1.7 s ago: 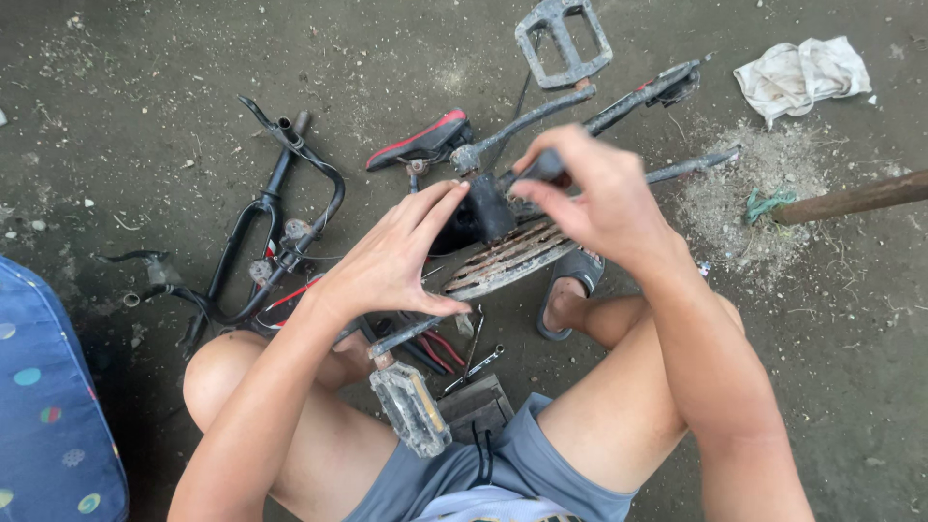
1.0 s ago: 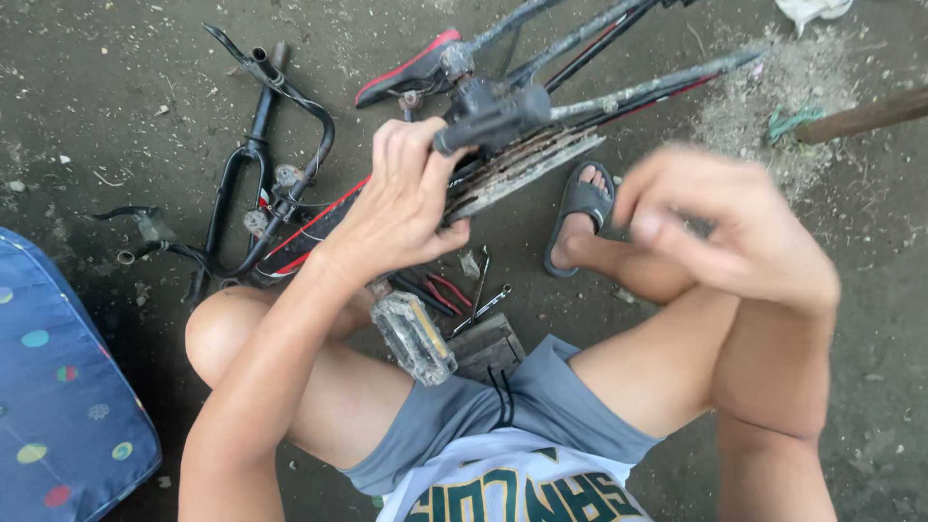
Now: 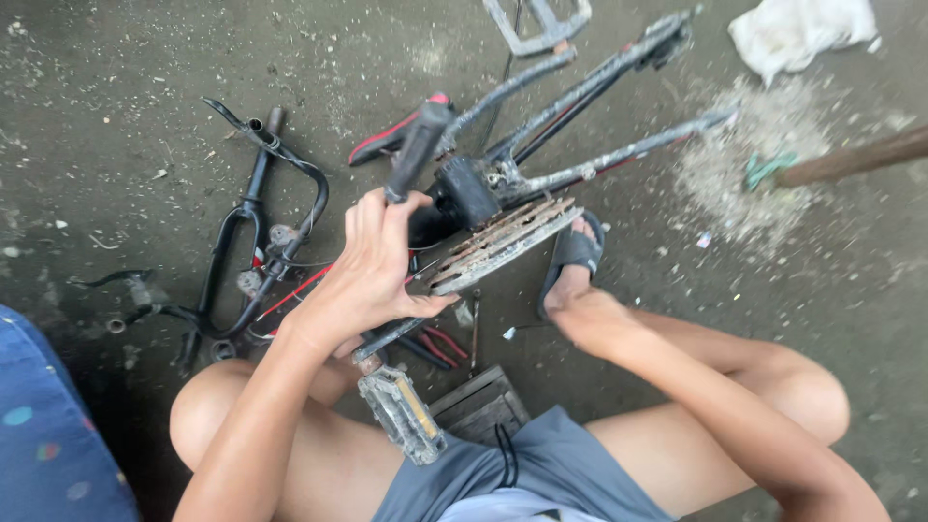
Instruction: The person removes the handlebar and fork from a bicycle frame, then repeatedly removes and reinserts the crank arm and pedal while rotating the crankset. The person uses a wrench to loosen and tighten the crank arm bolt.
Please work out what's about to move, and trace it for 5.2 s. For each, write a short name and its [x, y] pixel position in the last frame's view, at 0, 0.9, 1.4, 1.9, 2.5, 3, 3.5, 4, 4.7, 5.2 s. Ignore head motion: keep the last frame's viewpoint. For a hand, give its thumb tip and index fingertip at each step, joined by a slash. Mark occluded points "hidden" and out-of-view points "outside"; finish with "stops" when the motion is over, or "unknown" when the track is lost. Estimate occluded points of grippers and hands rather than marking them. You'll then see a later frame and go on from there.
black-handled screwdriver: [412, 160] [424, 168] [429, 167] [380, 145] [392, 168] [401, 171] [333, 106] [215, 41] [403, 174] [400, 171]
silver offset wrench: [534, 326] [640, 144] [588, 153] [579, 134] [474, 158] [477, 176] [482, 152] [476, 151] [469, 174] [513, 166]
black and red bicycle frame: [452, 206] [462, 214] [456, 204] [442, 212] [453, 220] [455, 227] [443, 204] [443, 204] [463, 230] [467, 226]
rusty crankset with gray pedals: [505, 244] [519, 259] [511, 245] [491, 254] [502, 266] [505, 273] [497, 251] [497, 251] [521, 278] [521, 273]
left hand: [447, 303]/[422, 193] [461, 322]/[425, 200] [461, 336]/[438, 197] [461, 253]/[398, 173] [450, 279]/[390, 201] [450, 287]/[398, 214] [388, 167]/[350, 145] [233, 129]/[240, 119] [434, 283]/[399, 216] [435, 282]/[399, 216]
right hand: [569, 327]/[565, 325] [657, 178]/[649, 160] [635, 180]/[632, 166] [599, 156]/[589, 147] [524, 149]/[532, 145] [522, 160]/[538, 158] [522, 151]/[536, 144] [522, 148]/[531, 138] [522, 157]/[536, 143] [565, 152]/[581, 161]

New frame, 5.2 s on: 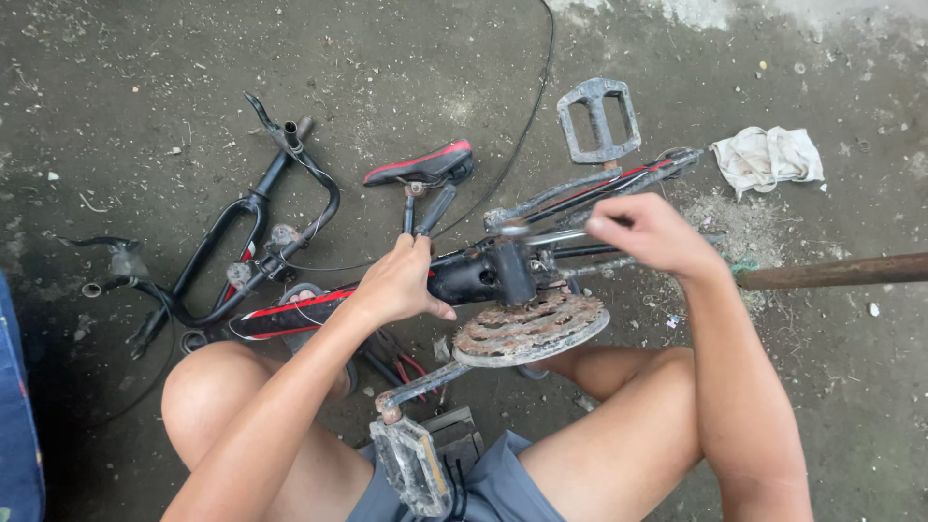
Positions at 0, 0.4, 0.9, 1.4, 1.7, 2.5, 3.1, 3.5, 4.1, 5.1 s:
black-handled screwdriver: [434, 213] [425, 209] [420, 204] [423, 203] [420, 203] [424, 194] [440, 191] [438, 199] [436, 197] [452, 164]
silver offset wrench: [558, 233] [630, 245] [594, 235] [638, 208] [632, 195] [618, 195] [589, 234] [613, 264] [616, 254] [498, 359]
black and red bicycle frame: [487, 276] [488, 271] [483, 251] [485, 246] [482, 245] [476, 245] [488, 247] [491, 246] [496, 232] [484, 233]
rusty crankset with gray pedals: [531, 329] [530, 323] [530, 291] [528, 288] [527, 287] [523, 289] [535, 288] [537, 283] [542, 266] [534, 269]
left hand: [449, 324]/[422, 255] [451, 317]/[423, 242] [453, 294]/[423, 242] [453, 293]/[423, 243] [452, 292]/[420, 239] [443, 289]/[419, 232] [474, 283]/[439, 235] [452, 281]/[435, 235] [445, 270]/[431, 228] [449, 233]/[435, 211]
right hand: [592, 227]/[602, 238] [619, 245]/[618, 252] [622, 246]/[625, 249] [614, 234]/[614, 233] [622, 222]/[617, 208] [621, 217]/[621, 213] [610, 241]/[617, 235] [596, 288]/[599, 258] [599, 271]/[605, 242] [493, 367]/[487, 367]

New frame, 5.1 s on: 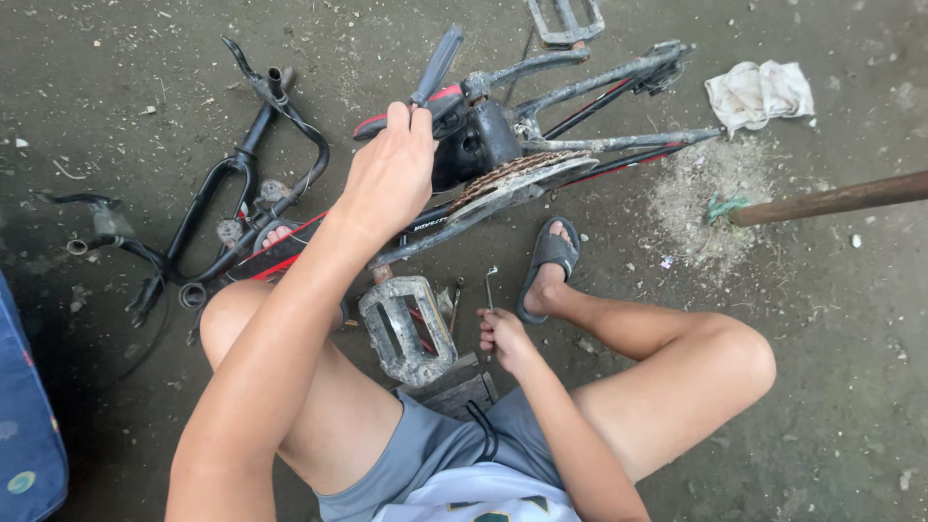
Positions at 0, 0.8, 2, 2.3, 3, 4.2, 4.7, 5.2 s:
black-handled screwdriver: [434, 73] [526, 139] [558, 81] [555, 83] [558, 70] [542, 84] [539, 68] [552, 71]
silver offset wrench: [490, 302] [452, 289] stops
black and red bicycle frame: [470, 145] [454, 136] [474, 141] [473, 145] [499, 135] [493, 141] [487, 146] [492, 150]
left hand: [435, 148]/[419, 125] [487, 187]/[469, 191] [459, 142]/[448, 123] [465, 138]/[455, 118] [525, 140]/[524, 99] [534, 123]/[541, 85] [526, 115]/[529, 84] [539, 120]/[534, 81]
right hand: [486, 312]/[480, 314] [575, 130]/[593, 66] [576, 97]/[566, 48] [532, 110]/[555, 62] [530, 92]/[554, 56] [525, 97]/[543, 55] [540, 90]/[548, 27] [553, 95]/[545, 44]

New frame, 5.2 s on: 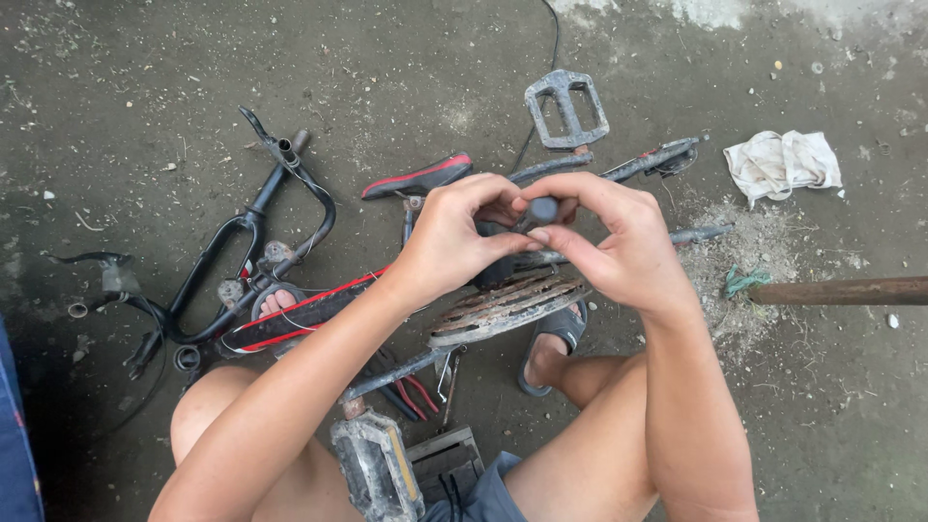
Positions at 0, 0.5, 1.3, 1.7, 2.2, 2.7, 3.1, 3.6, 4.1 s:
black-handled screwdriver: [538, 213] [533, 215] [463, 109] [494, 123] [243, 159] outside outside outside outside
rusty crankset with gray pedals: [509, 307] [509, 307] [509, 307] [534, 324] [529, 301] [511, 262] [522, 266] [545, 333] [526, 272]
left hand: [530, 243]/[525, 206] [516, 241]/[532, 204] [482, 163]/[479, 122] [505, 166]/[506, 121] [283, 179]/[267, 145] outside outside outside outside/[1, 129]
right hand: [539, 234]/[531, 189] [502, 233]/[525, 196] [575, 328]/[586, 319] [403, 488]/[388, 448] [789, 358]/[764, 324] [650, 333]/[682, 288] [458, 377]/[511, 320] [401, 491]/[449, 429] [661, 327]/[752, 265]

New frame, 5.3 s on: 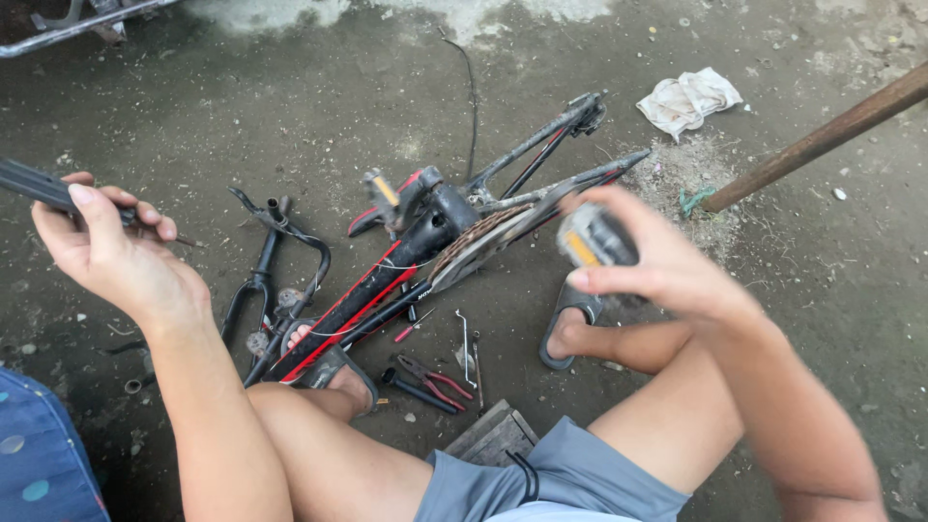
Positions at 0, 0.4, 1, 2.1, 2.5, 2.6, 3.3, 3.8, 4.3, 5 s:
black-handled screwdriver: [70, 197] [54, 203] [60, 202] [315, 261] [263, 299] [246, 287] [237, 256] [244, 266] [194, 269] [83, 486]
rusty crankset with gray pedals: [483, 244] [489, 247] [481, 248] [464, 232] [483, 255] [490, 258] [474, 241] [476, 269] [476, 256] [514, 242]
left hand: [80, 193]/[88, 190] [75, 203]/[84, 200] [84, 194]/[92, 197] [370, 293]/[302, 285] [283, 310]/[260, 315] [262, 296]/[247, 305] [269, 252]/[249, 243] [273, 263]/[246, 253] [228, 265]/[210, 262] [116, 458]/[118, 464]
right hand: [574, 286]/[573, 205] [559, 279]/[582, 219] [398, 427]/[410, 335] [569, 234]/[586, 184] [427, 359]/[445, 311] [396, 398]/[411, 343] [571, 239]/[589, 193] [409, 386]/[422, 334] [550, 330]/[497, 301] [506, 300]/[526, 253]

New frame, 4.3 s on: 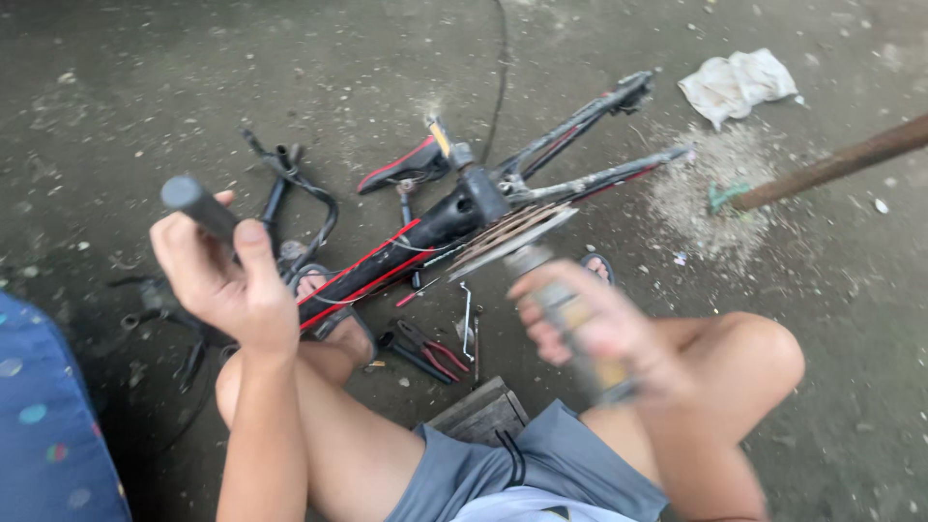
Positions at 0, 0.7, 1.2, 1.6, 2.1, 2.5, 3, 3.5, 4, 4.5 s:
black-handled screwdriver: [209, 215] [83, 409] [106, 335] [351, 230] [457, 225] [450, 220] [458, 215] [458, 204] [578, 120] [503, 175]
rusty crankset with gray pedals: [512, 238] [541, 218] [507, 243] [514, 226] [503, 231] [505, 228] [501, 236] [501, 236] [513, 228] [508, 251]
left hand: [246, 215]/[226, 208] [117, 386]/[119, 391] [134, 332]/[145, 330] [371, 243]/[359, 222] [483, 270]/[459, 226] [478, 272]/[451, 217] [476, 280]/[457, 214] [466, 281]/[444, 183] [467, 281]/[447, 167] [449, 227]/[453, 203]
right hand: [591, 337]/[528, 290] [523, 279]/[552, 234] [381, 386]/[396, 330] [681, 233]/[613, 207] [594, 245]/[619, 197] [601, 243]/[619, 199] [535, 236]/[528, 184] [486, 203]/[483, 178] [605, 114]/[612, 81] [519, 188]/[508, 153]

